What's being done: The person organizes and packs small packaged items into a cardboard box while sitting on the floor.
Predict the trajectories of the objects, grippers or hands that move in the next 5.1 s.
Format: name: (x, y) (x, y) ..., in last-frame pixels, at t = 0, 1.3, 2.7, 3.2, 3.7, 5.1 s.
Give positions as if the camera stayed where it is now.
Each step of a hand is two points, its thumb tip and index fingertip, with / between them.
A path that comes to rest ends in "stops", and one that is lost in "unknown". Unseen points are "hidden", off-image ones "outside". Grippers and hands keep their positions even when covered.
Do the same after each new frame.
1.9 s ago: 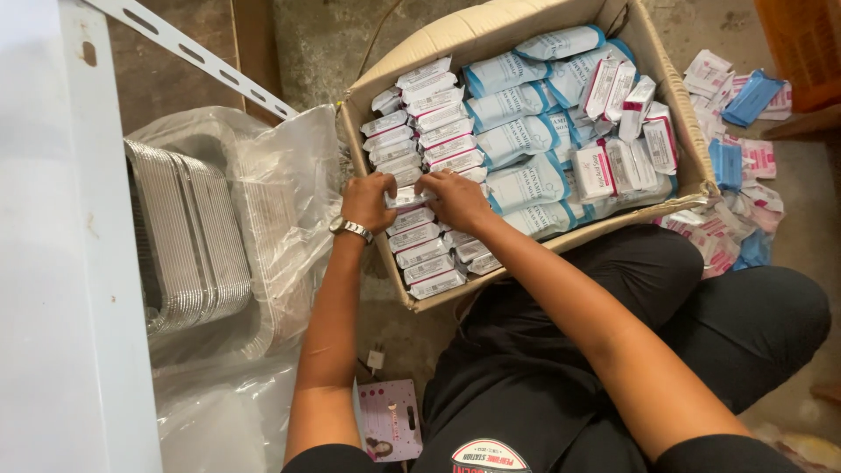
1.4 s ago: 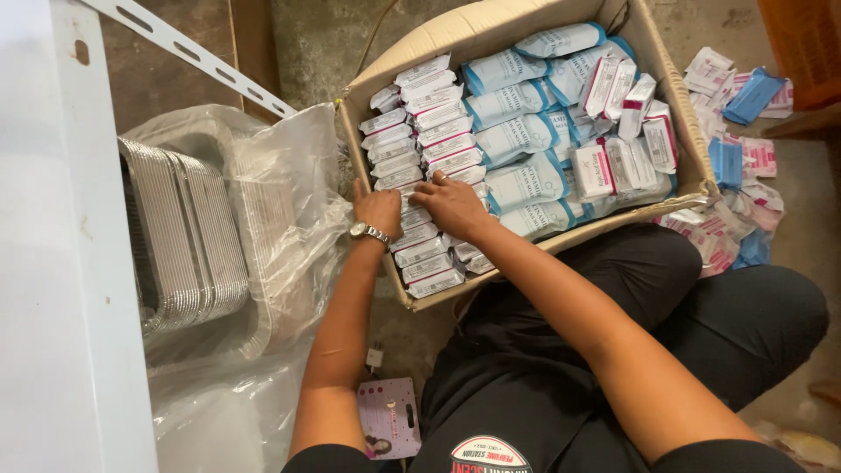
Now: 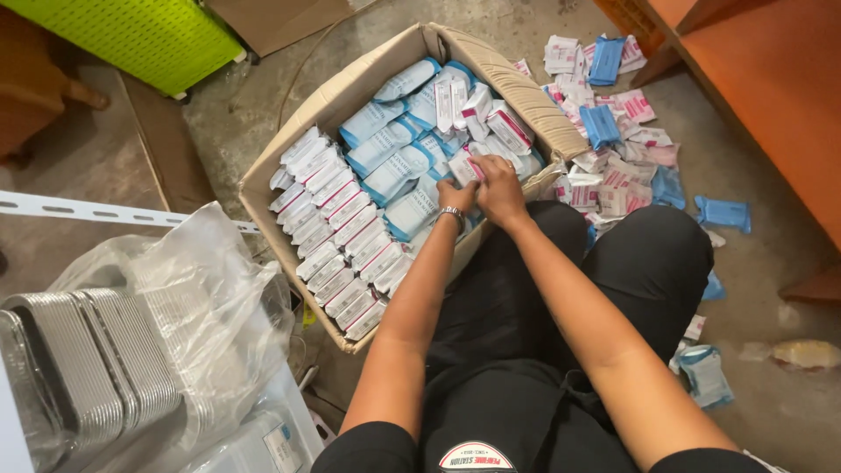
white and pink soap packet: (467, 167) (458, 173) (330, 207) (312, 227) (322, 246) (315, 224)
left hand: (477, 180)/(450, 180) (439, 172)/(432, 162) (318, 212)/(307, 187) (303, 242)/(292, 214) (311, 264)/(317, 235) (442, 176)/(435, 162)
right hand: (486, 179)/(472, 156) (474, 171)/(466, 161) (349, 216)/(344, 197) (331, 236)/(320, 217) (335, 245)/(326, 238) (463, 178)/(456, 157)

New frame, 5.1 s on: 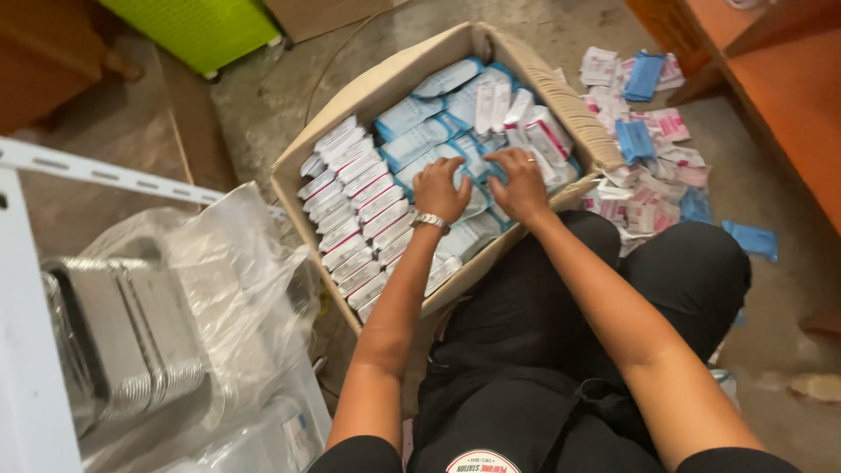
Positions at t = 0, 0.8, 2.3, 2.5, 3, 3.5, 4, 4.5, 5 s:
white and pink soap packet: hidden (521, 164) (510, 173) (495, 175) (444, 178) (350, 180) (333, 192) (335, 202) (336, 208)
left hand: (468, 177)/(463, 162) (500, 181)/(506, 153) (484, 152)/(491, 166) (467, 154)/(481, 173) (423, 164)/(423, 161) (337, 175)/(330, 163) (324, 198)/(317, 181) (329, 223)/(332, 197) (334, 233)/(334, 202)
right hand: (490, 180)/(485, 159) (526, 185)/(536, 154) (531, 141)/(521, 156) (511, 161)/(511, 144) (463, 171)/(458, 152) (372, 195)/(365, 173) (361, 200)/(348, 180) (362, 203)/(344, 190) (366, 210)/(340, 195)

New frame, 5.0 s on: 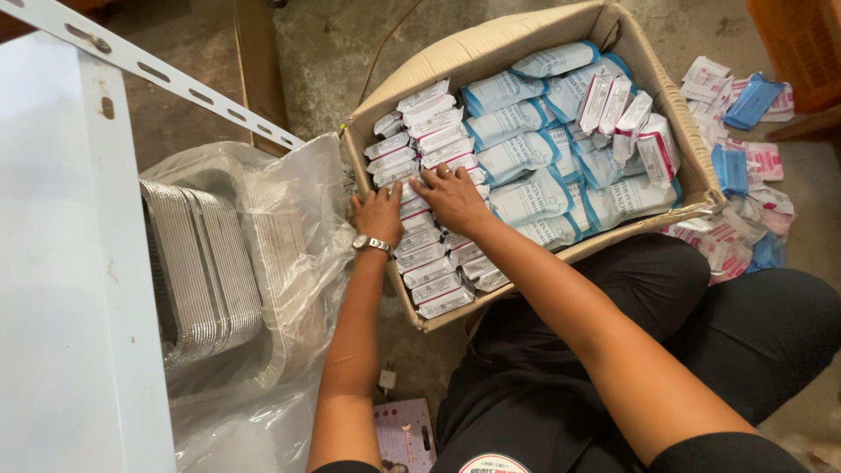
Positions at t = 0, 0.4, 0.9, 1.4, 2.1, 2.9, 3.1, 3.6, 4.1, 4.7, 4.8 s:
white and pink soap packet: (631, 125) (631, 125) (631, 125) (631, 125) (642, 106) (614, 119) (617, 121) (579, 129) (557, 123) (471, 123) (454, 128)
left hand: (391, 214)/(398, 182) (391, 204)/(395, 183) (395, 207)/(391, 171) (398, 207)/(400, 174) (617, 150)/(620, 137) (625, 119)/(623, 116) (624, 115)/(617, 114) (562, 109)/(563, 116) (509, 123)/(513, 122) (456, 133)/(452, 122) (439, 137)/(432, 122)
right hand: (436, 199)/(411, 178) (433, 214)/(413, 191) (457, 232)/(432, 208) (537, 219)/(527, 193) (658, 84)/(659, 64) (627, 130)/(625, 107) (621, 140)/(622, 106) (597, 141)/(600, 112) (586, 118)/(581, 110) (494, 137)/(503, 122) (475, 144)/(483, 120)

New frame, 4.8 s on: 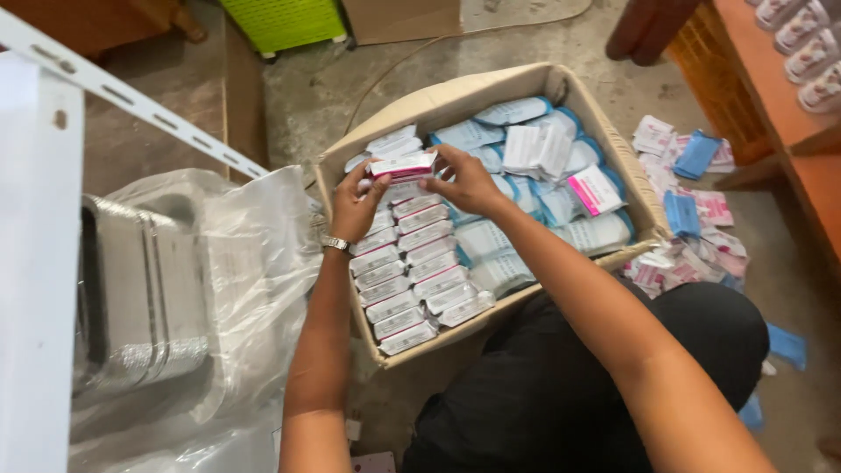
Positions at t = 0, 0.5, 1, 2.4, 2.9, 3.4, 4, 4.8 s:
white and pink soap packet: (402, 168) (370, 194) (371, 207) hidden hidden hidden hidden hidden
white and pink soap packet: (595, 191) (595, 191) (595, 191) (595, 191) (598, 172) (596, 168) (576, 191) (489, 173)
left hand: (387, 177)/(382, 163) (355, 201)/(347, 177) (357, 219)/(356, 197) (441, 184)/(440, 164) (578, 175)/(578, 163) (582, 175)/(574, 153) (551, 185)/(541, 178) (463, 163)/(465, 162)
right hand: (420, 184)/(428, 162) (383, 206)/(378, 184) (387, 208)/(377, 196) (490, 186)/(482, 169) (594, 167)/(601, 157) (598, 179)/(601, 173) (604, 184)/(608, 158) (513, 160)/(507, 162)

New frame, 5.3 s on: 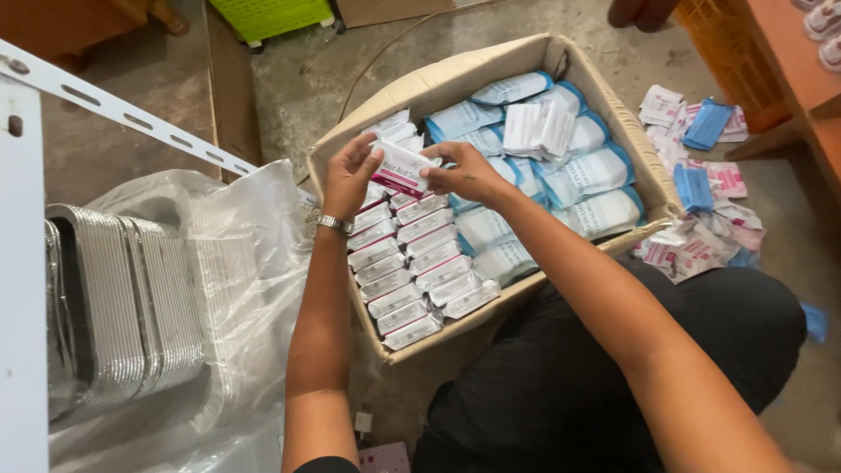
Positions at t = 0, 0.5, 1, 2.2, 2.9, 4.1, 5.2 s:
white and pink soap packet: (401, 168) (362, 166) (363, 179) (358, 187) hidden hidden hidden
white and pink soap packet: (553, 131) (553, 131) (553, 131) (553, 131) (548, 130) (455, 142) (346, 160)
left hand: (378, 152)/(375, 135) (345, 175)/(342, 149) (347, 206)/(339, 166) (379, 205)/(365, 180) (373, 198)/(358, 174) (433, 131)/(437, 129) (343, 153)/(334, 146)
right hand: (422, 171)/(420, 157) (383, 179)/(382, 157) (386, 186)/(375, 167) (443, 159)/(440, 140) (530, 144)/(566, 121) (477, 122)/(481, 126) (367, 185)/(354, 149)

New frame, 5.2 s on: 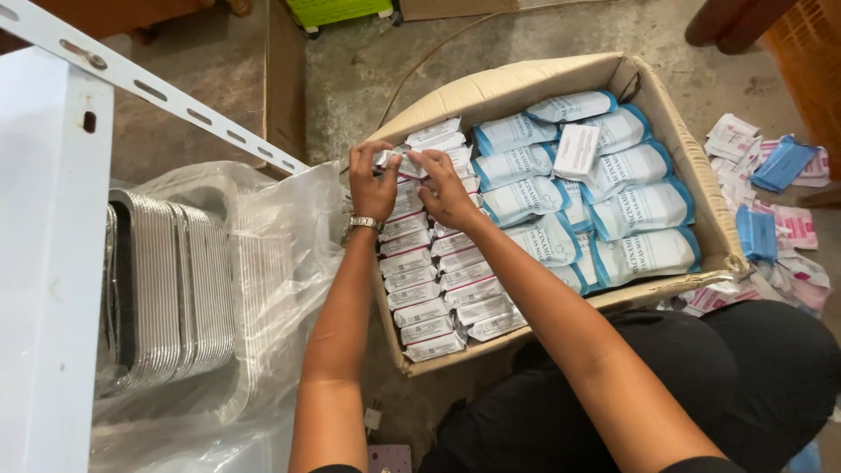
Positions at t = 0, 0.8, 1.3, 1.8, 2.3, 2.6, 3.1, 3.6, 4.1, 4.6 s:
white and pink soap packet: (576, 151) (576, 151) (576, 151) (576, 151) (584, 142) (583, 152) (570, 156) (529, 144) (455, 154) (418, 158)
left hand: (398, 155)/(390, 147) (393, 180)/(392, 172) (399, 176)/(386, 172) (446, 152)/(442, 132) (583, 125)/(577, 120) (609, 117)/(599, 113) (580, 130)/(579, 123) (515, 130)/(513, 119) (442, 139)/(438, 130) (402, 164)/(407, 140)
right hand: (418, 189)/(409, 151) (431, 201)/(409, 180) (432, 210)/(413, 187) (502, 173)/(497, 148) (587, 165)/(613, 142) (581, 169)/(605, 159) (591, 167)/(602, 164) (559, 140)/(572, 124) (465, 171)/(466, 147) (429, 174)/(422, 144)

